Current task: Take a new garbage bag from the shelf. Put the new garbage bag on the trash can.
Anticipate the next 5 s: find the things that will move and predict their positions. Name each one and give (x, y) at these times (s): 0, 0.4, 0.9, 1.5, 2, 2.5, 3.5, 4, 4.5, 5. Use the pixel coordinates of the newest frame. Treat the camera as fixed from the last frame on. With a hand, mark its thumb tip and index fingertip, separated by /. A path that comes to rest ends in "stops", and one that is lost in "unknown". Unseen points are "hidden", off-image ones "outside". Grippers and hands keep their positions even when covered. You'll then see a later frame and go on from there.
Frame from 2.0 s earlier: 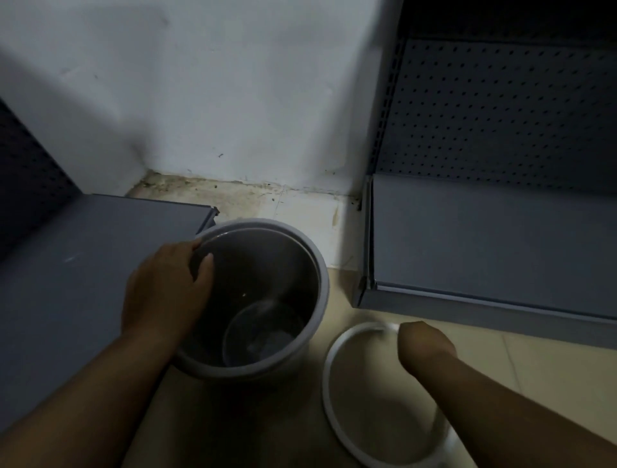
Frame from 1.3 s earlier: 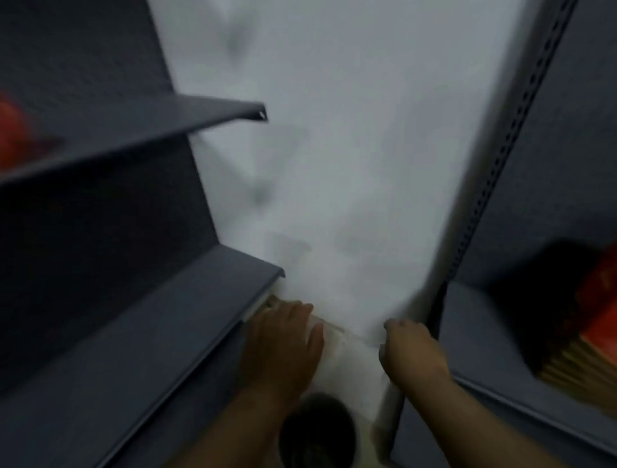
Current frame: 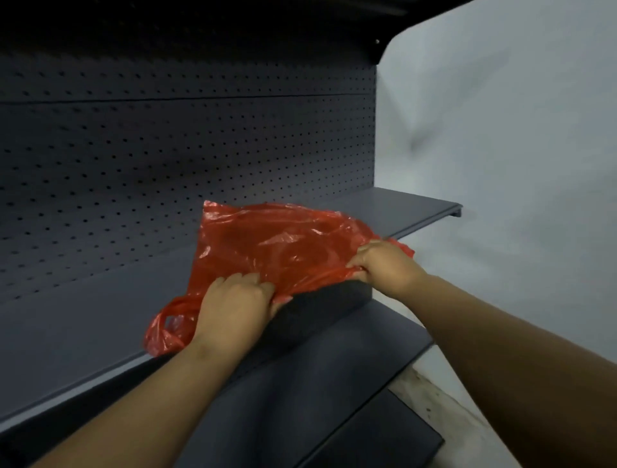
red plastic garbage bag: (270, 253) (424, 295) (505, 454) outside outside outside outside outside outside outside
left hand: (287, 303)/(265, 305) (434, 343)/(420, 351) outside outside outside outside outside outside outside outside
right hand: (344, 275)/(341, 267) (507, 357)/(511, 356) outside outside outside outside outside outside outside outside

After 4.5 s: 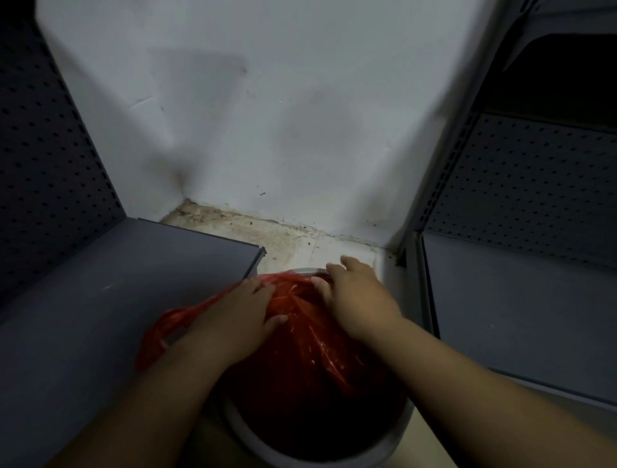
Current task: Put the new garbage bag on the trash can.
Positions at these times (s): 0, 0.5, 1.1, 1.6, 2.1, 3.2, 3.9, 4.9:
red plastic garbage bag: (294, 347) (277, 350) (292, 347) (307, 344) (313, 343) (332, 378) (328, 396) (319, 372)
left hand: (293, 311)/(284, 276) (285, 312)/(273, 266) (288, 313)/(276, 269) (286, 324)/(281, 270) (281, 336)/(296, 300) (304, 453)/(306, 414) outside/(321, 375) (288, 308)/(277, 268)
right hand: (314, 275)/(327, 266) (285, 319)/(312, 294) (315, 293)/(336, 258) (339, 276)/(333, 269) (351, 270)/(376, 254) (422, 279)/(416, 279) (385, 464)/(355, 374) (349, 296)/(352, 269)

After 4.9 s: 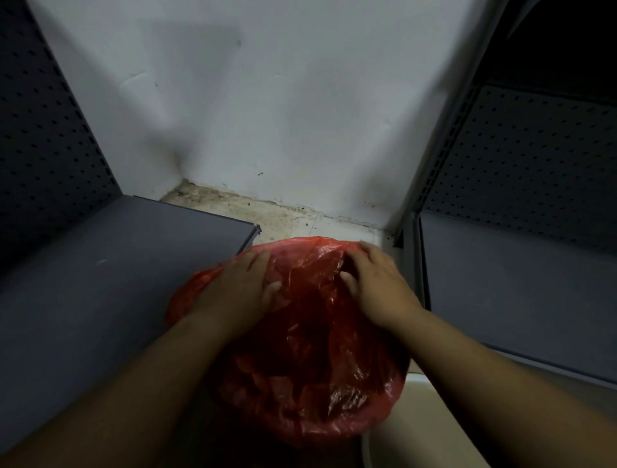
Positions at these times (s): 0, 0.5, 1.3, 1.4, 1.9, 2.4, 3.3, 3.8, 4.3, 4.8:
red plastic garbage bag: (304, 338) (306, 345) (299, 352) (301, 347) (301, 338) stops
white trash can rim ring: (424, 434) (424, 434) (424, 434) (424, 434) (424, 434) (446, 454) (483, 454) (317, 311) (303, 341) (306, 344)
left hand: (278, 280)/(268, 242) (228, 249)/(259, 285) (226, 281)/(229, 275) (228, 277)/(228, 272) (234, 262)/(221, 257) (215, 276)/(207, 272) (241, 270)/(239, 265) (187, 254)/(218, 263) (215, 269)/(241, 269) (236, 288)/(236, 266)
right hand: (339, 269)/(343, 243) (370, 245)/(347, 266) (388, 257)/(364, 268) (408, 258)/(378, 267) (392, 392)/(385, 374) (378, 395)/(378, 388) (465, 355)/(445, 347) (393, 245)/(399, 253) (360, 268)/(362, 270) (354, 275)/(353, 255)

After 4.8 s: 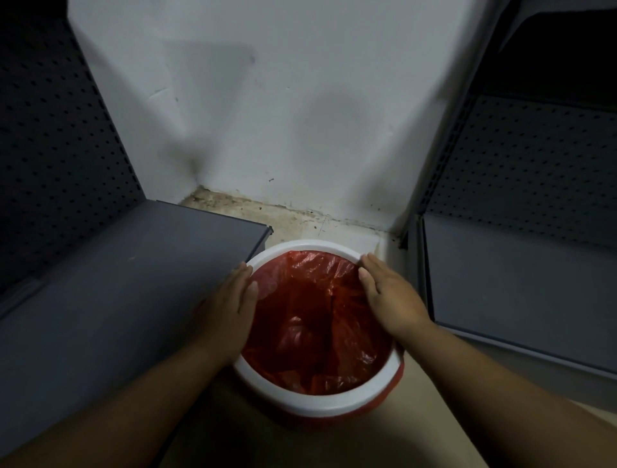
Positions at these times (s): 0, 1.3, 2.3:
white trash can rim ring: (316, 326) (317, 325) (319, 289)
left hand: (254, 277)/(254, 259) (270, 275)/(262, 256) (258, 257)/(258, 245)
right hand: (358, 267)/(358, 251) (347, 286)/(368, 263) (360, 263)/(367, 245)

